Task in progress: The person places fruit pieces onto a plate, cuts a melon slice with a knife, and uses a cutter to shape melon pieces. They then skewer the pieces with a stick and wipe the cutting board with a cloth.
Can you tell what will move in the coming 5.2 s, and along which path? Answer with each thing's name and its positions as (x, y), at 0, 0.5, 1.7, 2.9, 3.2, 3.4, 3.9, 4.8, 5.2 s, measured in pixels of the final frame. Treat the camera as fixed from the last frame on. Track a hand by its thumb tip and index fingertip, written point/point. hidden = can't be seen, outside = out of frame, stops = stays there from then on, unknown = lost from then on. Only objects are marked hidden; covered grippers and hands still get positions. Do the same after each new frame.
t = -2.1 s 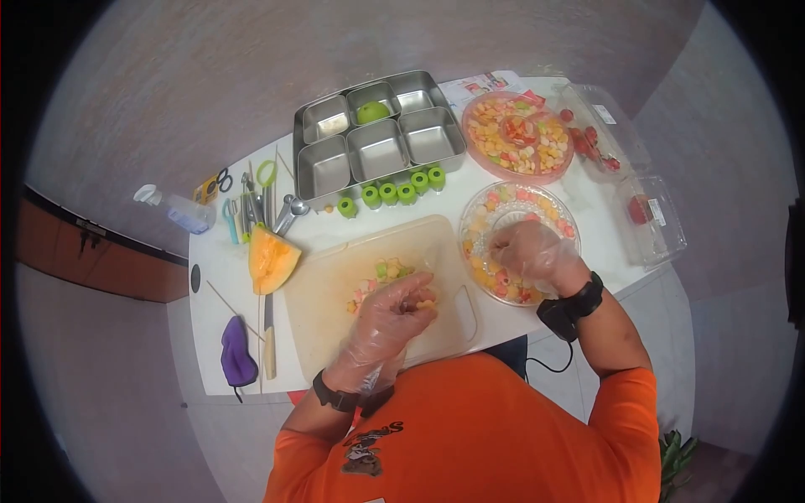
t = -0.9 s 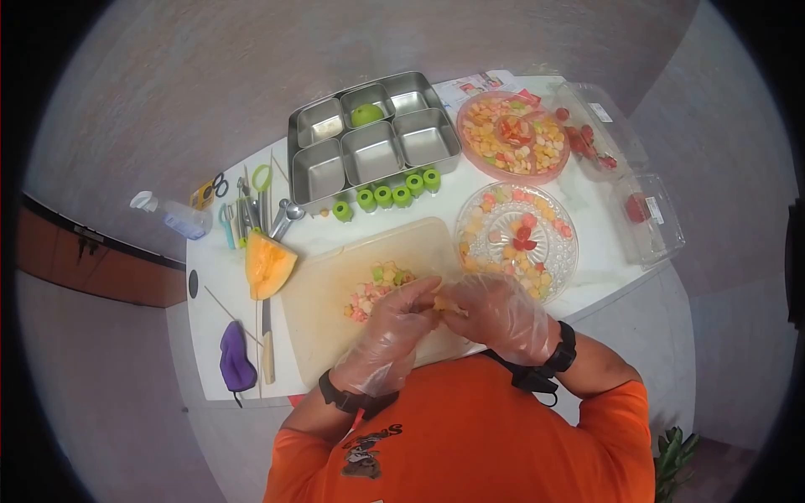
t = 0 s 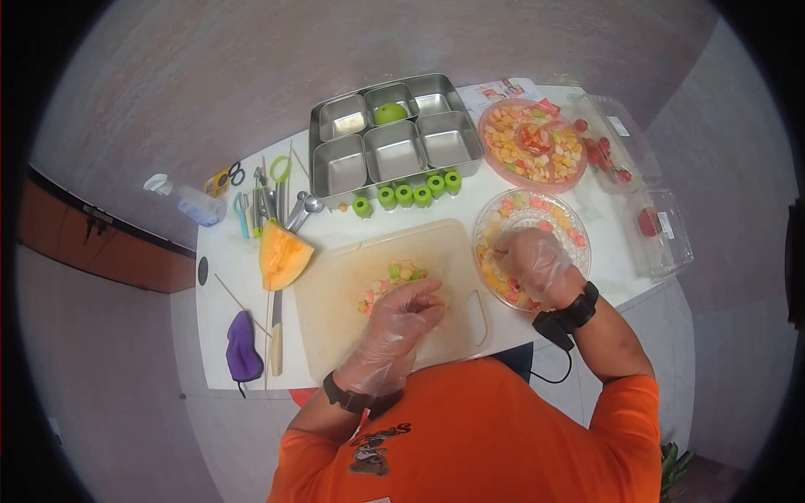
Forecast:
green fruit piece: (395, 270) (395, 270) (395, 270) (395, 270) (395, 270) (395, 270) (395, 270) (395, 270) (394, 287)
left hand: (438, 313)/(435, 284) (437, 313)/(435, 284) (393, 292)/(406, 273) (392, 299)/(394, 282) (380, 307)/(386, 285) (381, 304)/(386, 284) (387, 301)/(393, 280) (384, 301)/(380, 281) (382, 312)/(379, 301)
right hand: (505, 256)/(502, 250) (502, 259)/(502, 255) (508, 294)/(510, 289) (486, 252)/(489, 252) (509, 251)/(514, 248) (506, 250)/(512, 247) (532, 242)/(536, 240) (428, 281)/(418, 259) (427, 280)/(408, 269)

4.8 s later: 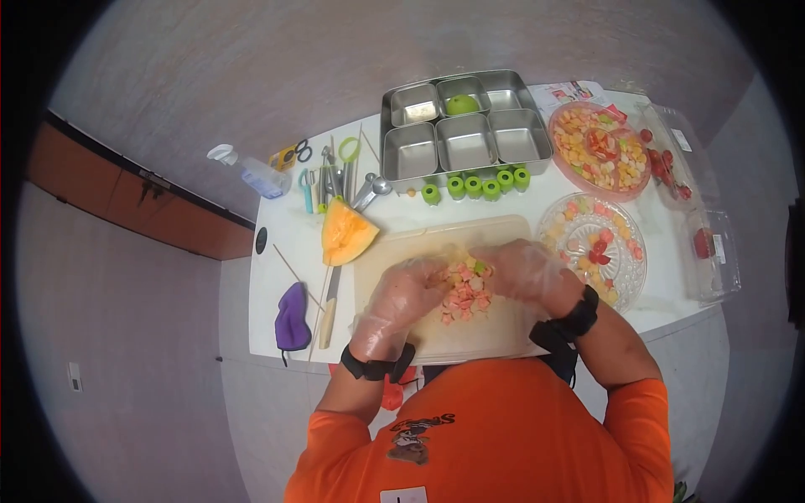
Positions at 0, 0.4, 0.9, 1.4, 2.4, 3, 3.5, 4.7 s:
green fruit piece: (481, 268) (480, 272) (484, 272) (490, 271) (505, 285) (505, 287) hidden (512, 289)
left hand: (444, 288)/(442, 268) (440, 299)/(438, 288) (450, 300)/(448, 285) (472, 263)/(500, 259) (501, 290)/(510, 275) (504, 292)/(510, 277) (495, 294)/(501, 279) (512, 297)/(519, 275)
right hand: (488, 274)/(481, 251) (488, 272)/(470, 260) (486, 275)/(486, 264) (500, 283)/(490, 261) (528, 293)/(531, 286) (521, 296)/(522, 294) (594, 260)/(593, 256) (531, 305)/(534, 289)

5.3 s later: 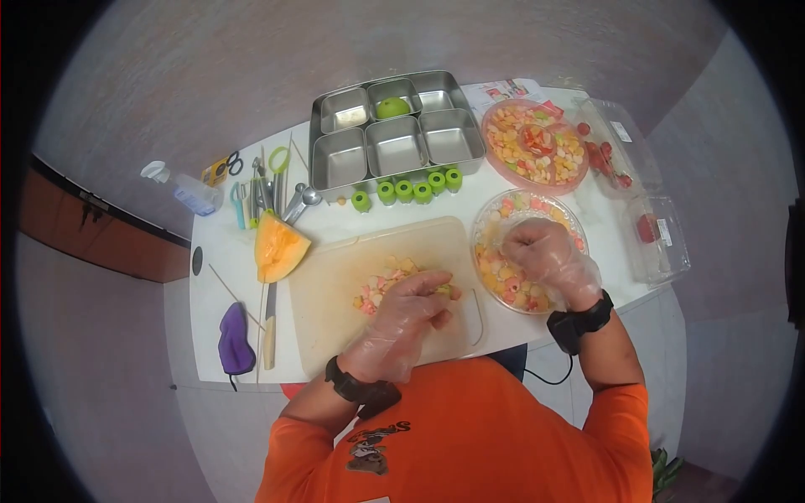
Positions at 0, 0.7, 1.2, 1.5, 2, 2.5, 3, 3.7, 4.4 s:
green fruit piece: (444, 289) (458, 294) (482, 259) (501, 236) stops
yellow-orange melon piece: (454, 294) (453, 291) (452, 288) (450, 290) (468, 293) (504, 249) hidden hidden hidden
pale round fruit piece: hidden hidden hidden hidden hidden hidden (412, 296) (412, 296) (430, 302)
left hand: (445, 298)/(450, 279) (458, 302)/(453, 274) (448, 292)/(448, 280) (447, 294)/(446, 283) (458, 299)/(461, 289) (449, 294)/(444, 271) (369, 270)/(365, 250) (392, 305)/(396, 274) (427, 301)/(437, 288)
right hand: (509, 251)/(509, 250) (473, 304)/(467, 295) (494, 268)/(496, 265) (510, 241)/(513, 236) (484, 294)/(486, 281) (510, 251)/(511, 247) (521, 255)/(523, 253) (413, 308)/(420, 289) (429, 314)/(417, 287)

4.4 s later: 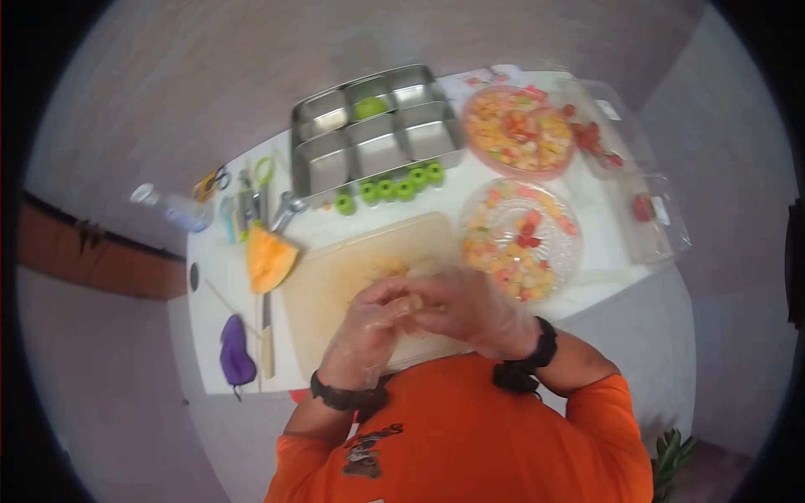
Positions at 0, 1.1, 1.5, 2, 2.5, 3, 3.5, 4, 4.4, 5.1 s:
pale round fruit piece: (415, 303) (450, 306) (449, 305) (448, 299) (507, 241) hidden hidden hidden hidden hidden
left hand: (412, 302)/(423, 288) (448, 304)/(454, 286) (435, 299)/(444, 277) (435, 298)/(437, 272) (437, 297)/(438, 275) (443, 305)/(442, 277) (453, 308)/(451, 279) (444, 303)/(443, 283) (443, 303)/(442, 285) (366, 290)/(378, 257)
right hand: (414, 316)/(400, 289) (451, 320)/(442, 297) (447, 321)/(442, 298) (449, 314)/(443, 292) (510, 250)/(503, 230) (487, 297)/(482, 275) (476, 313)/(475, 308) (560, 251)/(559, 248) (547, 258)/(545, 252) (487, 318)/(487, 316)

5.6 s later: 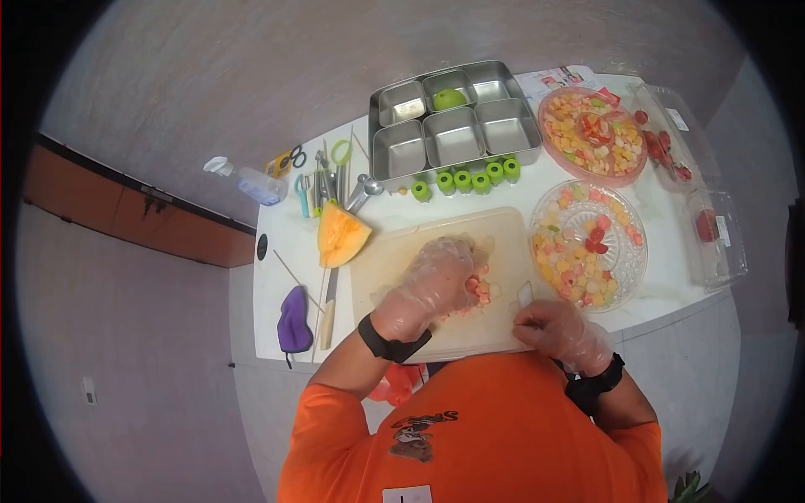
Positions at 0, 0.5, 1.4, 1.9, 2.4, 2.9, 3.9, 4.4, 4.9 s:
pink fruit piece: hidden hidden hidden (512, 288) (593, 258) (612, 262) hidden hidden hidden
orange melon piece: hidden hidden hidden hidden (518, 295) (520, 298) (551, 294) (614, 247) (611, 255)
left hand: (471, 291)/(482, 252) (467, 281)/(475, 270) (472, 275)/(481, 270) (504, 296)/(510, 284) (515, 302)/(517, 282) (517, 305)/(520, 281) (534, 299)/(536, 280) (529, 297)/(531, 282) (528, 296)/(529, 284)
right hand: (519, 332)/(522, 328) (520, 331)/(522, 328) (519, 330)/(522, 328) (530, 304)/(531, 291) (595, 263)/(593, 260) (615, 259)/(616, 258) (560, 302)/(559, 291) (619, 249)/(618, 246) (615, 252)/(613, 255)

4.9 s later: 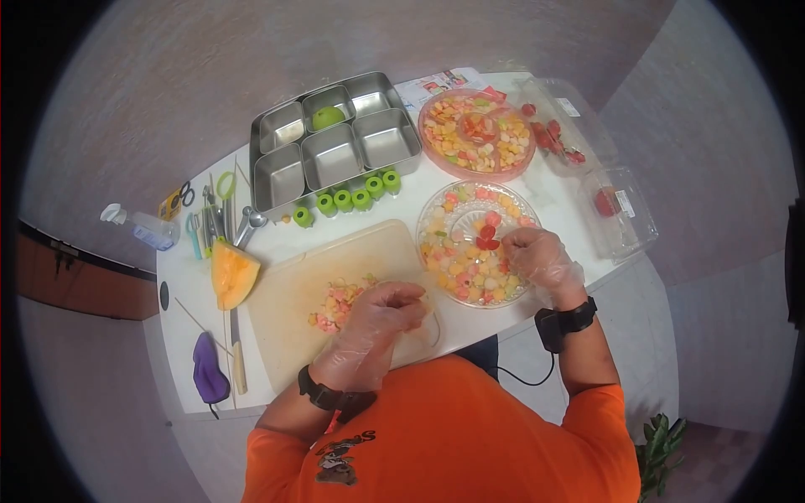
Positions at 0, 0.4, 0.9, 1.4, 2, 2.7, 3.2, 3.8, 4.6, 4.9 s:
orange melon piece: hidden hidden hidden hidden (325, 289) (354, 299) (429, 313) (459, 304) (532, 274) (530, 273)
left hand: (423, 307)/(422, 294) (378, 293)/(374, 274) (345, 312)/(339, 280) (348, 308)/(347, 286) (324, 293)/(323, 271) (356, 307)/(358, 279) (428, 319)/(428, 298) (455, 306)/(453, 275) (438, 301)/(436, 270) (438, 300)/(440, 275)
right hand: (509, 245)/(508, 248) (529, 242)/(529, 243) (420, 321)/(410, 314) (379, 316)/(382, 301) (365, 307)/(367, 297) (468, 272)/(468, 256) (522, 273)/(525, 264) (463, 316)/(453, 292) (535, 273)/(536, 275) (535, 272)/(535, 274)

